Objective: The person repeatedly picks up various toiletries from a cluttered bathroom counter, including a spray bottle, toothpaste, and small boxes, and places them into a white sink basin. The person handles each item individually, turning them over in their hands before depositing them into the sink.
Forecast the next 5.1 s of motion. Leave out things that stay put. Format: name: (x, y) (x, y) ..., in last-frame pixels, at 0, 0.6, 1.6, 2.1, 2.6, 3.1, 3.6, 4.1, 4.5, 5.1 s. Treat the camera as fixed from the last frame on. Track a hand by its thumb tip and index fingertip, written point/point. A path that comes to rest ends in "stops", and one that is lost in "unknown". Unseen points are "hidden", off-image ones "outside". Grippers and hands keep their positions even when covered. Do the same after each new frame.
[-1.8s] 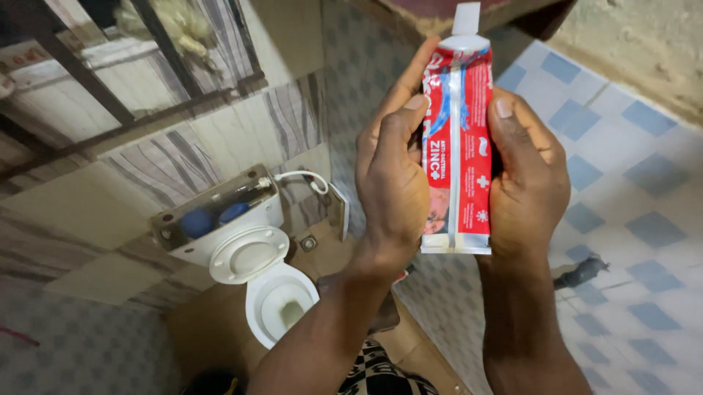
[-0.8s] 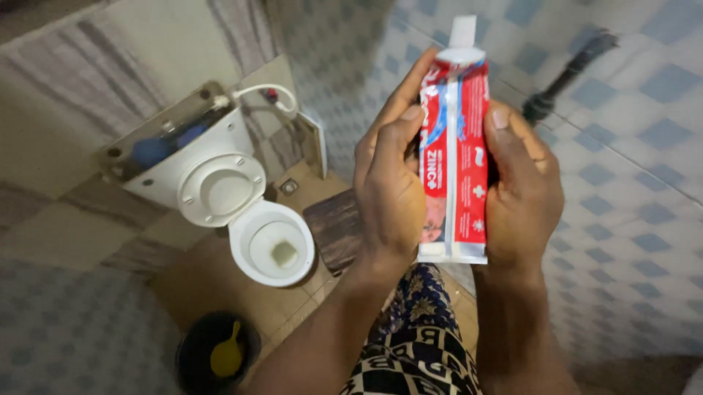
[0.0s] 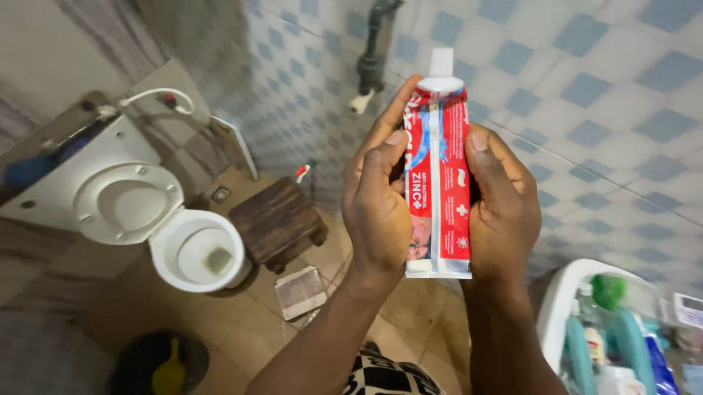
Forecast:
red and white toothpaste tube: (438, 176) (570, 217) (612, 250) (617, 283) (687, 316) outside (698, 353) (667, 344) (659, 337) (670, 367)
left hand: (389, 136)/(416, 79) (585, 187)/(605, 137) (646, 203)/(674, 170) (657, 227)/(689, 205) outside outside outside (697, 308)/(697, 291) (690, 306)/(681, 286) (699, 297)/(696, 279)
right hand: (482, 137)/(449, 122) (668, 194)/(614, 178) outside/(677, 215) outside/(687, 252) outside outside outside outside outside outside

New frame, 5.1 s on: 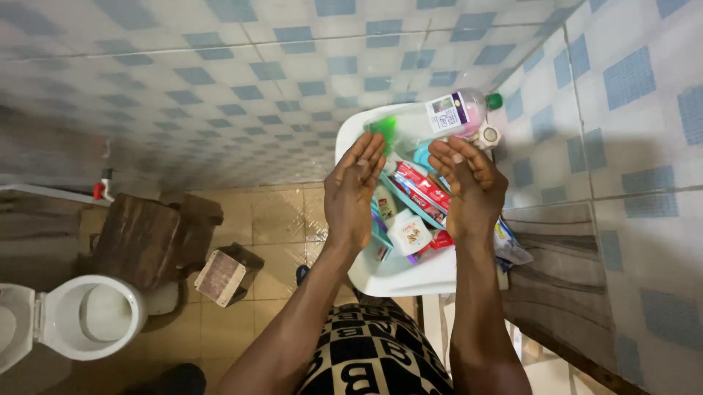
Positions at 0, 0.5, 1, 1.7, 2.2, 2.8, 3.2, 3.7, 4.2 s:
left hand: (360, 162)/(368, 134) (260, 181)/(285, 149) (90, 246)/(145, 189) outside outside outside outside outside outside
right hand: (457, 154)/(453, 139) (384, 159)/(368, 146) (252, 196)/(220, 186) (15, 323)/outside outside outside outside outside outside

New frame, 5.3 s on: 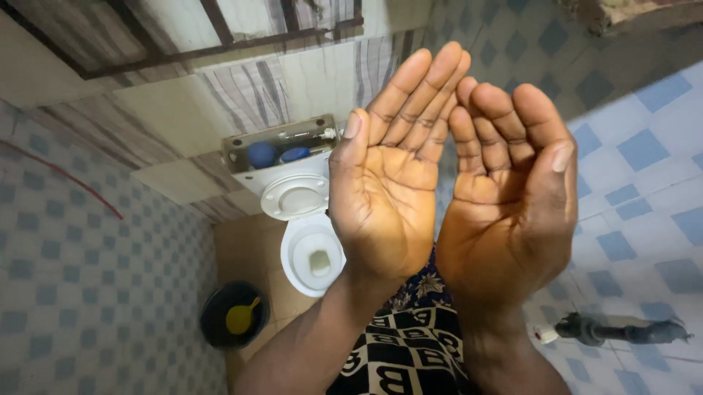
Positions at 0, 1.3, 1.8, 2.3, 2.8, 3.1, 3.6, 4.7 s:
red and gold wrapped soap bar: hidden (671, 22) (671, 22) (671, 22) (675, 4) outside outside outside
left hand: (353, 115)/(424, 67) outside outside outside outside outside outside outside
right hand: (573, 154)/(521, 105) outside outside outside outside outside outside outside

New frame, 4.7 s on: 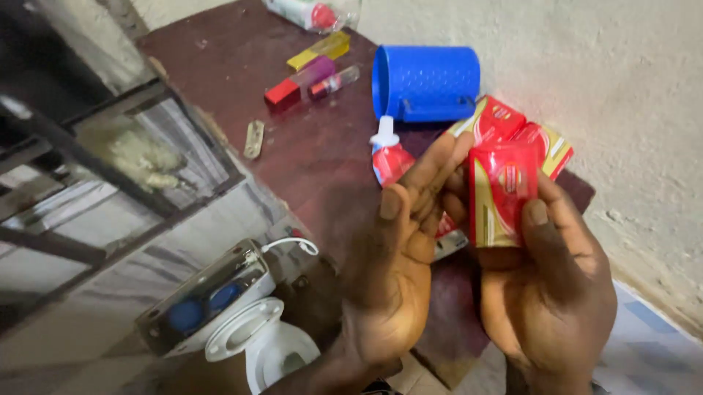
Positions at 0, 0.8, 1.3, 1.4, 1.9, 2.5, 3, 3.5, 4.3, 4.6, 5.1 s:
red and gold wrapped soap bar: (503, 195) (421, 253) (389, 300) (389, 304) (382, 334) outside outside outside outside outside outside
left hand: (386, 186)/(445, 146) outside/(347, 307) outside/(312, 362) outside/(313, 365) outside/(306, 381) outside outside outside outside outside outside
right hand: (542, 205)/(509, 161) (448, 363)/(429, 282) outside/(383, 329) outside/(383, 335) outside/(373, 357) outside outside outside outside outside outside

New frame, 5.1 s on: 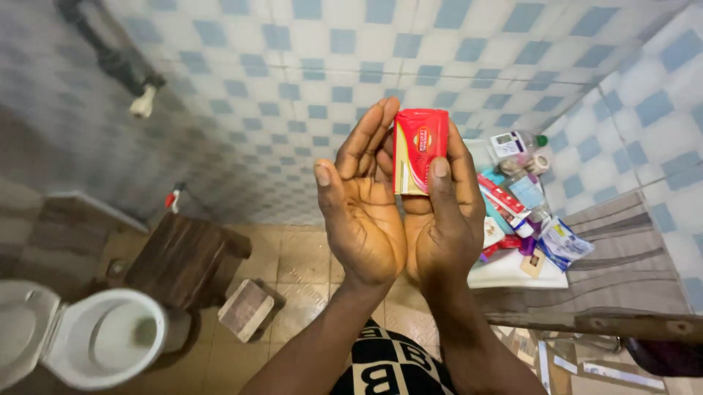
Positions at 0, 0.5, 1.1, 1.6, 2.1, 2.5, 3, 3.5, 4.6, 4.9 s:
red and gold wrapped soap bar: (421, 151) (439, 141) (454, 145) (497, 153) (535, 167) (530, 177) (524, 187) (531, 184) stops
left hand: (317, 168)/(375, 112) (353, 102)/(404, 71) (375, 81)/(425, 66) (450, 82)/(488, 76) (517, 92)/(546, 92) (526, 108)/(543, 113) (527, 122)/(536, 131) (527, 124)/(536, 134) (499, 102)/(520, 103) (467, 93)/(493, 91)
right hand: (444, 161)/(443, 118) (459, 117)/(457, 87) (464, 108)/(468, 85) (522, 118)/(521, 101) (577, 130)/(573, 117) (577, 143)/(565, 135) (564, 154)/(557, 151) (557, 157)/(550, 157) (564, 134)/(542, 125) (546, 126)/(524, 110)

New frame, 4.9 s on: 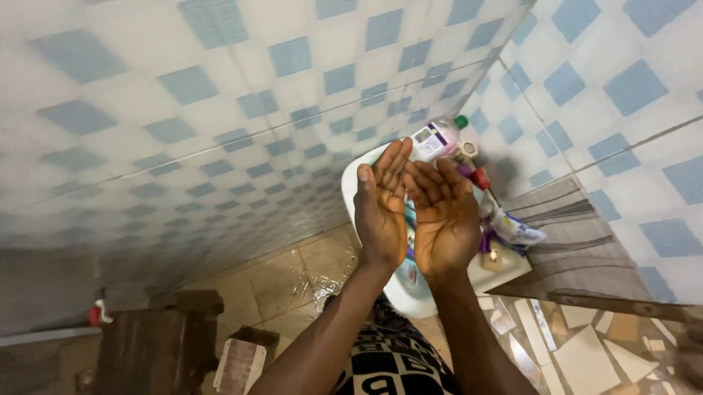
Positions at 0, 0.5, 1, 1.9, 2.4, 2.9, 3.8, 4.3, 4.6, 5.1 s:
left hand: (359, 171)/(397, 143) (223, 242)/(301, 181) (116, 357)/(217, 243) outside outside outside unknown
right hand: (472, 184)/(441, 161) (405, 239)/(365, 184) (341, 310)/(297, 228) outside outside outside outside unknown

